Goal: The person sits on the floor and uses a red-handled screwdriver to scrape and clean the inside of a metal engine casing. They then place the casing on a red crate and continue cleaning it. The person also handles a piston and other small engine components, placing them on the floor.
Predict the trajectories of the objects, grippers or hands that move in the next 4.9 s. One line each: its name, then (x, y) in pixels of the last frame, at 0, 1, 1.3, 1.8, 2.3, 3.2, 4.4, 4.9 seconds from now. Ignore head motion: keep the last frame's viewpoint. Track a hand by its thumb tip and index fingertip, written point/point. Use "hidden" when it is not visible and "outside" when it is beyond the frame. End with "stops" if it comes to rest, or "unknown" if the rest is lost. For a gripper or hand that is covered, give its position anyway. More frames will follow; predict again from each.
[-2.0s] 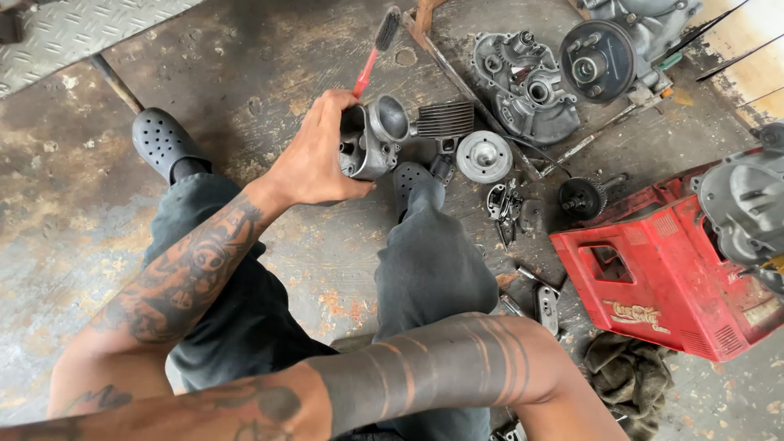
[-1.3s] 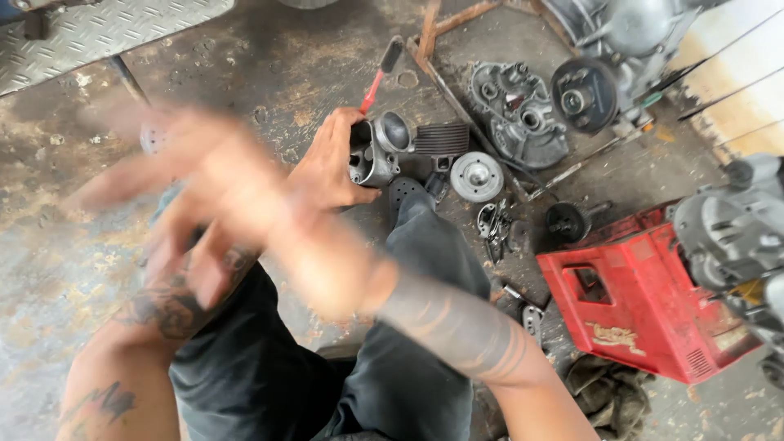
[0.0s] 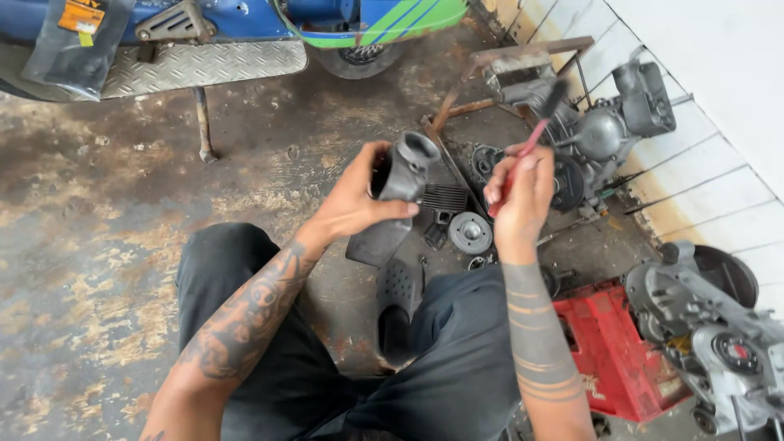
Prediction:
grey cast metal casing: (392, 200) (370, 181) (368, 178) (363, 172) (363, 171) (366, 172) (364, 163) (354, 155)
red-handled brush: (532, 141) (401, 149) (404, 147) (401, 167) (405, 173) (407, 167) (410, 161) (417, 154)
left hand: (420, 211)/(399, 147) (347, 131)/(365, 150) (346, 130)/(364, 148) (338, 127)/(357, 144) (335, 121)/(354, 141) (343, 121)/(361, 142) (329, 110)/(352, 129) (302, 104)/(336, 123)
right hand: (530, 154)/(510, 153) (416, 155)/(411, 154) (420, 150)/(415, 154) (411, 162)/(423, 158) (404, 167)/(415, 162) (409, 166)/(419, 162) (414, 160)/(424, 156) (421, 155)/(433, 150)

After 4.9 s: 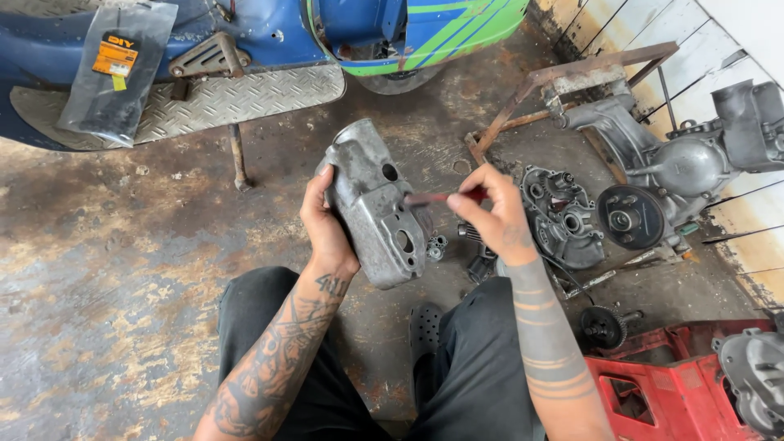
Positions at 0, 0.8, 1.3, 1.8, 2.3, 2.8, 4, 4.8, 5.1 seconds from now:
grey cast metal casing: (374, 205) (367, 204) (352, 195) (356, 187) (387, 184) (378, 169) (672, 268) (495, 349) (497, 346)
red-handled brush: (441, 197) (429, 226) (426, 219) (420, 233) (429, 233) (511, 187) (707, 298) (493, 360) (486, 356)
left hand: (322, 155)/(357, 171) (310, 157)/(347, 172) (303, 154)/(333, 161) (376, 178)/(326, 128) (417, 217)/(364, 129) (401, 194)/(361, 115) (618, 248)/(621, 242) (467, 310)/(466, 323) (461, 321)/(467, 319)
right hand: (445, 204)/(458, 197) (433, 222)/(446, 213) (437, 218)/(452, 213) (410, 238)/(429, 232) (439, 233)/(448, 238) (517, 201)/(523, 222) (646, 318)/(700, 335) (490, 361)/(501, 368) (497, 359)/(498, 364)

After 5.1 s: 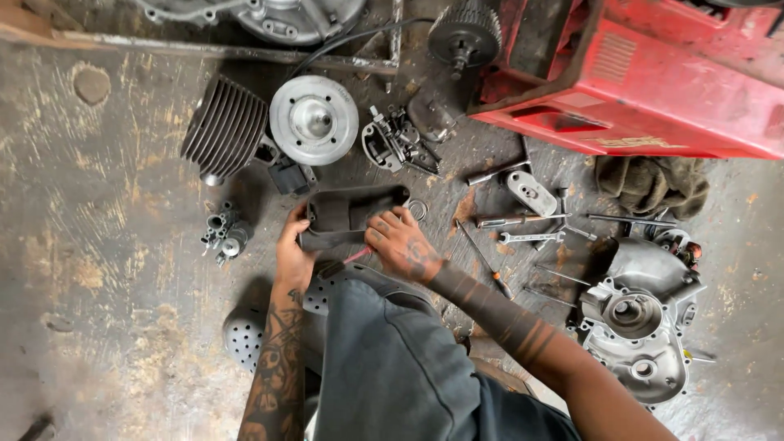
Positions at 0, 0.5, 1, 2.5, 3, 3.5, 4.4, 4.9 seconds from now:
grey cast metal casing: (353, 217) (362, 212) (359, 213) (340, 202) (341, 213) stops
red-handled brush: (355, 256) (368, 263) (370, 262) (392, 188) (400, 194) (412, 201) (424, 200) (431, 198)
left hand: (306, 222)/(310, 200) (321, 238)/(314, 202) (321, 244)/(311, 210) (304, 241)/(282, 220) (343, 233)/(323, 204) (402, 246)/(407, 225) (397, 239)/(402, 211) (394, 249)/(399, 220)
right hand: (366, 240)/(373, 240) (368, 241)/(377, 240) (370, 239)/(376, 240) (406, 195)/(407, 184) (401, 222)/(418, 197) (409, 224)/(413, 215) (414, 226)/(412, 214) (432, 232)/(430, 208)

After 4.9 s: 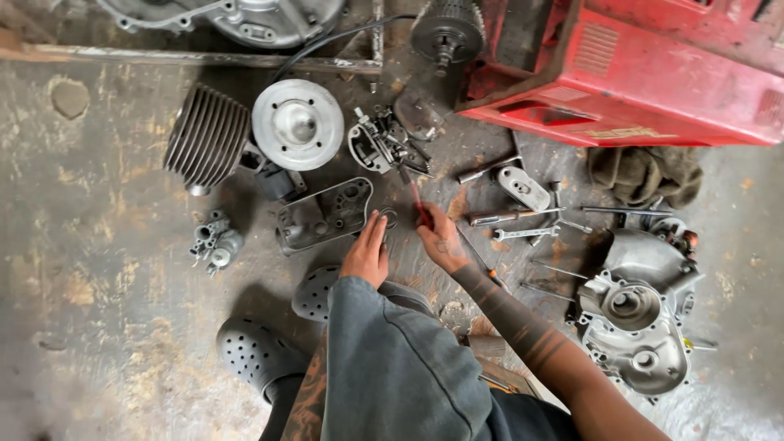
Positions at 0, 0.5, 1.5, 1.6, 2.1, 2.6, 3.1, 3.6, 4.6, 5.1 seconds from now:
red-handled brush: (415, 196) (405, 193) (437, 219) (456, 213) (456, 213) (456, 213) (456, 213) (456, 213) (433, 231) (635, 342)
rusty oval metal cover: (418, 114) (418, 114) (418, 114) (418, 114) (418, 114) (418, 114) (425, 112) (372, 221) (299, 273) outside
left hand: (383, 247)/(386, 218) (379, 247)/(380, 216) (381, 237)/(380, 211) (386, 238)/(387, 212) (394, 237)/(398, 215) (381, 234)/(385, 211) (374, 230)/(377, 208) (355, 224)/(350, 195) (284, 268)/(307, 243) unknown
right hand: (420, 229)/(418, 205) (411, 221)/(417, 190) (415, 213)/(423, 188) (418, 216)/(427, 188) (435, 163)/(438, 143) (420, 147)/(426, 133) (429, 132)/(444, 112) (389, 246)/(389, 234) (419, 257)/(423, 241) (589, 333)/(577, 336)

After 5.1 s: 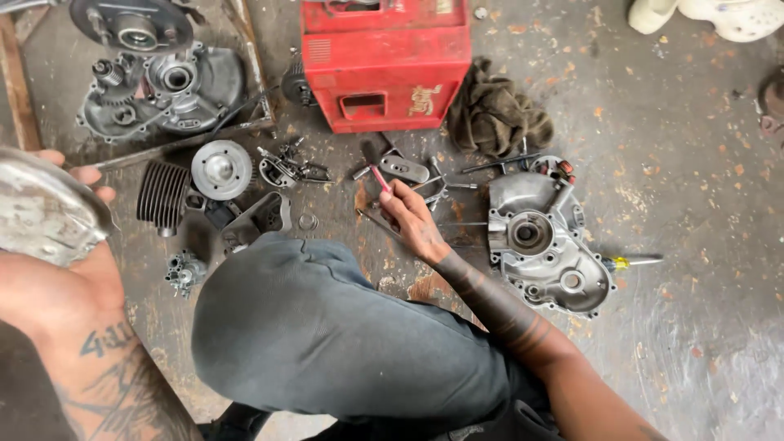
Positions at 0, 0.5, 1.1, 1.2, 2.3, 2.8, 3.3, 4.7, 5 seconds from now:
red-handled brush: (380, 179) (424, 144) (475, 99) (491, 93) (383, 12) (372, 87) (278, 110) (247, 112) (239, 87)
rusty oval metal cover: (47, 208) (64, 242) (99, 126) (105, 100) (266, 13) (297, 35) (202, 68) (244, 105) (208, 90)
left hand: outside/(8, 147) outside/(34, 167) outside/(126, 56) outside/(128, 24) (295, 10)/outside (286, 12)/(342, 2) (180, 50)/(240, 33) (204, 89)/(240, 58) (161, 91)/(199, 54)
right hand: (385, 198)/(385, 206) (430, 171)/(422, 199) (480, 121)/(458, 137) (496, 117)/(470, 129) (399, 29)/(412, 18) (407, 78)/(417, 67) (315, 125)/(332, 132) (277, 119)/(279, 88) (207, 96)/(215, 81)

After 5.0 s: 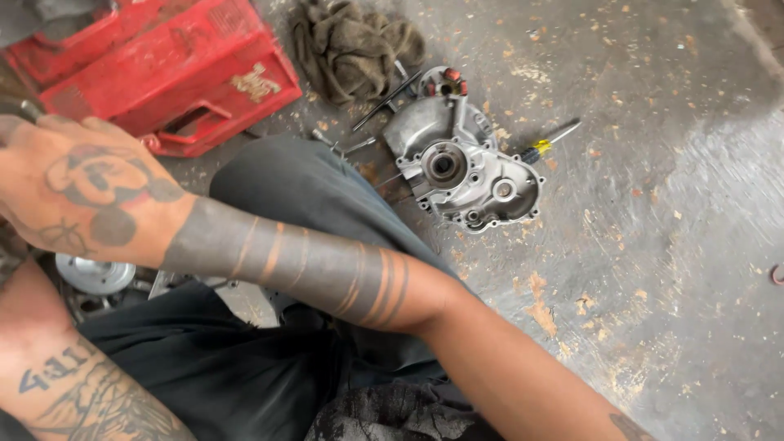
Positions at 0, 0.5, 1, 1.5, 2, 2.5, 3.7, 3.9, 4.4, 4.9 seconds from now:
red-handled brush: (31, 171) outside (50, 97) (82, 156) (102, 164) (104, 140) (489, 206) (484, 202) (498, 200) (515, 179)
rusty oval metal cover: (12, 184) outside (15, 141) (44, 166) (45, 180) (52, 171) (456, 182) (459, 173) (470, 184) (455, 184)
left hand: outside outside outside outside/(14, 116) outside/(9, 142) outside/(21, 130) (451, 140)/(483, 141) (447, 132)/(479, 133) (453, 146)/(490, 147) (432, 143)/(471, 137)
right hand: (4, 195)/(2, 175) (42, 108)/(32, 88) (94, 92)/(91, 84) (108, 140)/(102, 122) (115, 158)/(116, 150) (127, 134)/(126, 116) (520, 197)/(531, 191) (508, 193)/(520, 189) (514, 198)/(526, 194) (532, 186)/(544, 177)

